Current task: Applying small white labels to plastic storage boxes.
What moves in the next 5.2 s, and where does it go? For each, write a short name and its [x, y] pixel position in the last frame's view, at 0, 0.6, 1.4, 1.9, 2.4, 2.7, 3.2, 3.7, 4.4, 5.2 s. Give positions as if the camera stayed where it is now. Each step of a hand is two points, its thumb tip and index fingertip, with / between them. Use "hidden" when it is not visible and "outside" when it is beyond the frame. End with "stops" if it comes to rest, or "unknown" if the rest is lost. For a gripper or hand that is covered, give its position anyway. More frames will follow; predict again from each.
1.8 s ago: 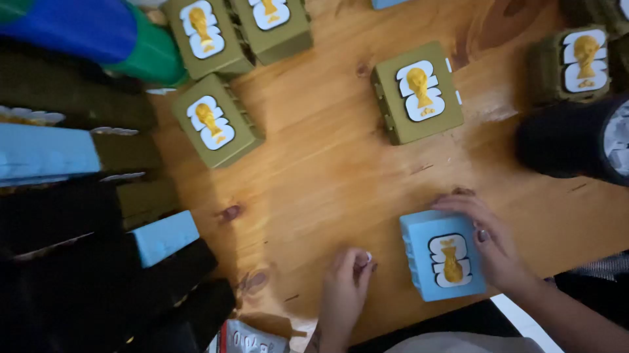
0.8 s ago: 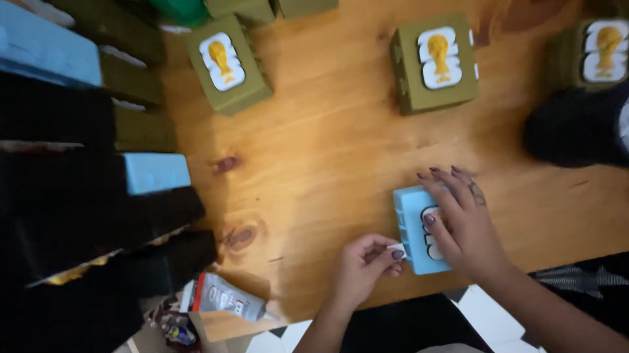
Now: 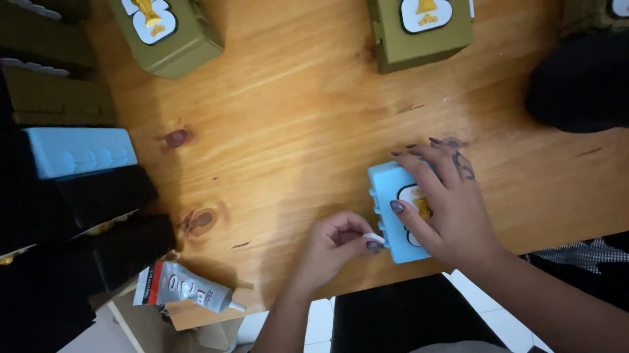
light blue box with trophy emblem: [406, 211] [408, 211] [406, 210] [405, 208] [404, 209] [404, 210] [404, 209] [406, 211] [403, 208] [489, 193]
small white plastic tab: [374, 238] [378, 235] [375, 235] [375, 232] [370, 234] [366, 231] [369, 230] [371, 235] [406, 231] [454, 227]
left hand: [368, 243]/[369, 235] [373, 241]/[371, 233] [375, 239]/[374, 229] [372, 237]/[371, 229] [372, 242]/[373, 248] [366, 237]/[370, 246] [368, 237]/[372, 243] [370, 237]/[366, 237] [393, 247]/[373, 248] [400, 247]/[400, 243]
right hand: [395, 203]/[398, 157] [396, 205]/[396, 161] [391, 208]/[391, 160] [390, 210]/[392, 163] [391, 211]/[389, 165] [388, 214]/[390, 163] [386, 213]/[391, 164] [391, 216]/[393, 167] [392, 220]/[398, 160] outside

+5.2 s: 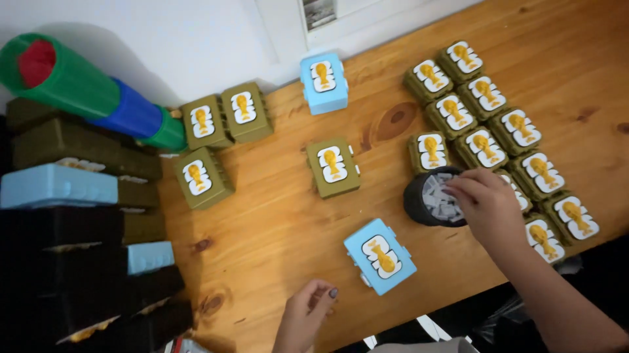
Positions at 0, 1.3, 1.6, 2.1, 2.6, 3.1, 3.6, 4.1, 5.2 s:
left hand: [334, 294]/[336, 294] [351, 274]/[349, 268] [353, 270]/[352, 262] [352, 270]/[350, 264] [349, 268]/[349, 268] [346, 264]/[343, 266] [344, 268]/[346, 277] [344, 269]/[345, 271] [343, 263]/[344, 265]
right hand: [451, 191]/[451, 187] [366, 249]/[352, 224] [366, 249]/[357, 233] [364, 250]/[355, 233] [365, 250]/[354, 233] stops

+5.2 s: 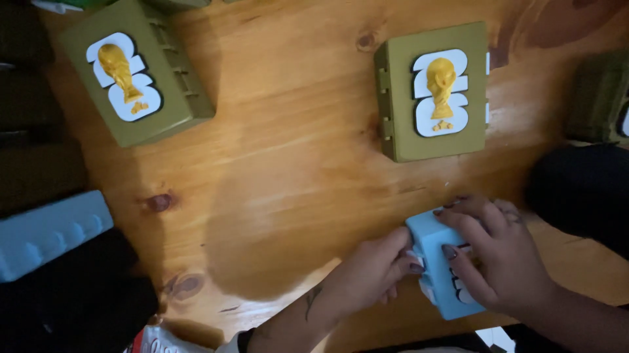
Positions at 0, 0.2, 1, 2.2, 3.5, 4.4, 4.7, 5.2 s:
light blue box with trophy emblem: [450, 262] [449, 261] [449, 263] [451, 262] [294, 244] [330, 156] [370, 168] [378, 114]
olive box with trophy emblem and white tabs: [433, 93] [433, 93] [433, 93] [433, 93] [400, 105] [429, 112] [462, 140] [478, 95]
olive box with trophy emblem: [135, 75] [135, 75] [135, 75] [135, 75] [135, 75] [135, 75] [134, 173] [153, 243]
olive box with trophy emblem: outside outside outside outside outside outside [136, 34] [198, 183]
olive box with trophy emblem: outside outside outside outside outside outside outside [266, 186]
left hand: [411, 262]/[409, 261] [409, 262]/[411, 260] [411, 272]/[406, 255] [418, 253]/[407, 218] [339, 272]/[267, 220] outside [262, 112]/[217, 14] [266, 185]/[256, 181]
right hand: [451, 254]/[441, 216] [451, 256]/[440, 216] [454, 254]/[444, 215] [453, 251]/[445, 213] [396, 170]/[440, 106] [344, 184]/[371, 115] [423, 167]/[410, 146] [390, 148]/[423, 80]

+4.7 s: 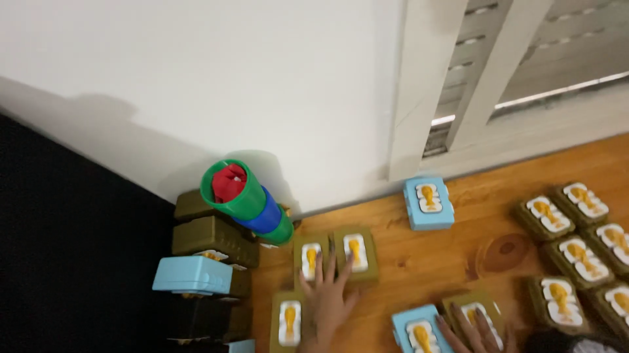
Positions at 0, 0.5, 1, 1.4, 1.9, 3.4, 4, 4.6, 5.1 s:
light blue box with trophy emblem: [421, 333] [420, 299] [367, 292] [353, 297] [332, 260] [347, 228] stops
olive box with trophy emblem and white tabs: [474, 319] [470, 294] [404, 269] [391, 275] [387, 251] [396, 222] stops
olive box with trophy emblem: [291, 323] outside hidden hidden hidden outside stops
olive box with trophy emblem: [312, 259] [317, 336] outside stops
olive box with trophy emblem: [356, 255] [367, 331] [386, 343] hidden hidden outside outside outside outside
left hand: [361, 294]/[351, 258] [361, 336]/[359, 329] [345, 342]/[312, 323] [378, 304]/[326, 266] [351, 269]/[320, 237] outside outside outside outside
right hand: [457, 337]/[441, 319] [431, 321]/[439, 283] [395, 287]/[399, 259] [391, 288]/[416, 263] [387, 276]/[403, 234] outside outside/[617, 345] [586, 352]/[583, 338] outside

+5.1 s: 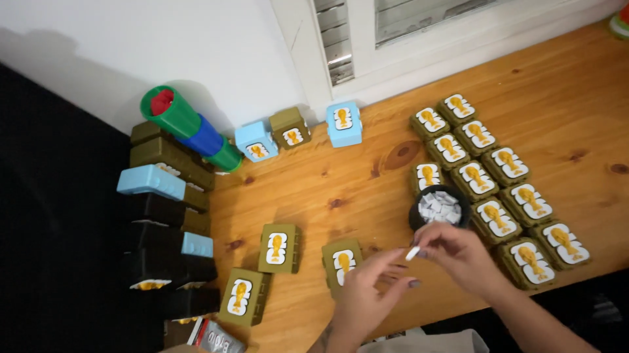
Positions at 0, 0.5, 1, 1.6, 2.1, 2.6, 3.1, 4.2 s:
olive box with trophy emblem: [344, 267] [344, 267] [348, 266] [344, 255] [346, 253] [345, 254] [347, 255] [350, 263]
small white plastic tab: [413, 253] [394, 266] [382, 275] [379, 272] [379, 272] [376, 271] [376, 268] [394, 291]
left hand: [410, 283]/[404, 253] [379, 309]/[377, 321] [361, 258]/[353, 239] [357, 250]/[354, 244] [357, 248]/[354, 242] [358, 246]/[354, 241] [354, 246]/[352, 238] [353, 246]/[352, 239]
right hand: [423, 254]/[422, 251] [393, 310]/[389, 325] [384, 272]/[387, 285] [383, 274]/[385, 280] [384, 272]/[384, 270] [380, 271]/[363, 253] [380, 270]/[367, 247] [394, 302]/[391, 288]

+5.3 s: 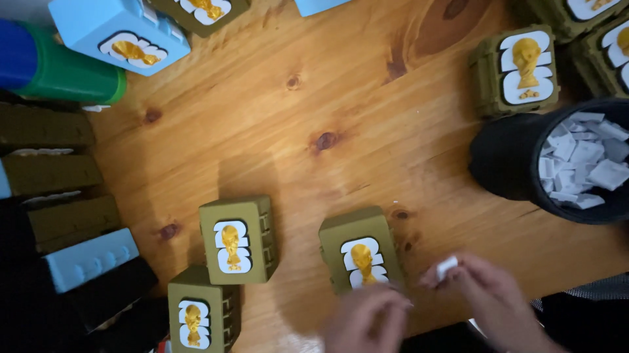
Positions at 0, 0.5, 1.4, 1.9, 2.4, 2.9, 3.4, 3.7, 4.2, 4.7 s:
olive box with trophy emblem: [362, 257] [368, 259] [364, 260] [362, 260] [364, 261] [362, 260] [357, 254] [365, 257] [377, 258] [366, 260]
small white plastic tab: [446, 267] [406, 240] [405, 241] [404, 243] [405, 243] [404, 243] [400, 243] [405, 243] stops
left hand: [394, 306]/[392, 299] [342, 237]/[341, 211] [349, 238]/[345, 223] [350, 243]/[342, 221] [350, 243]/[344, 221] [350, 242]/[342, 221] [355, 241]/[341, 217] [361, 243]/[348, 216] [362, 242]/[356, 216] [364, 243]/[348, 216]
right hand: [449, 272]/[429, 277] [414, 243]/[410, 249] [412, 242]/[381, 218] [411, 247]/[393, 215] [411, 254]/[373, 214] [411, 256]/[373, 218] [407, 254]/[377, 225] [406, 255]/[385, 211] [416, 246]/[419, 256] [409, 244]/[424, 256]

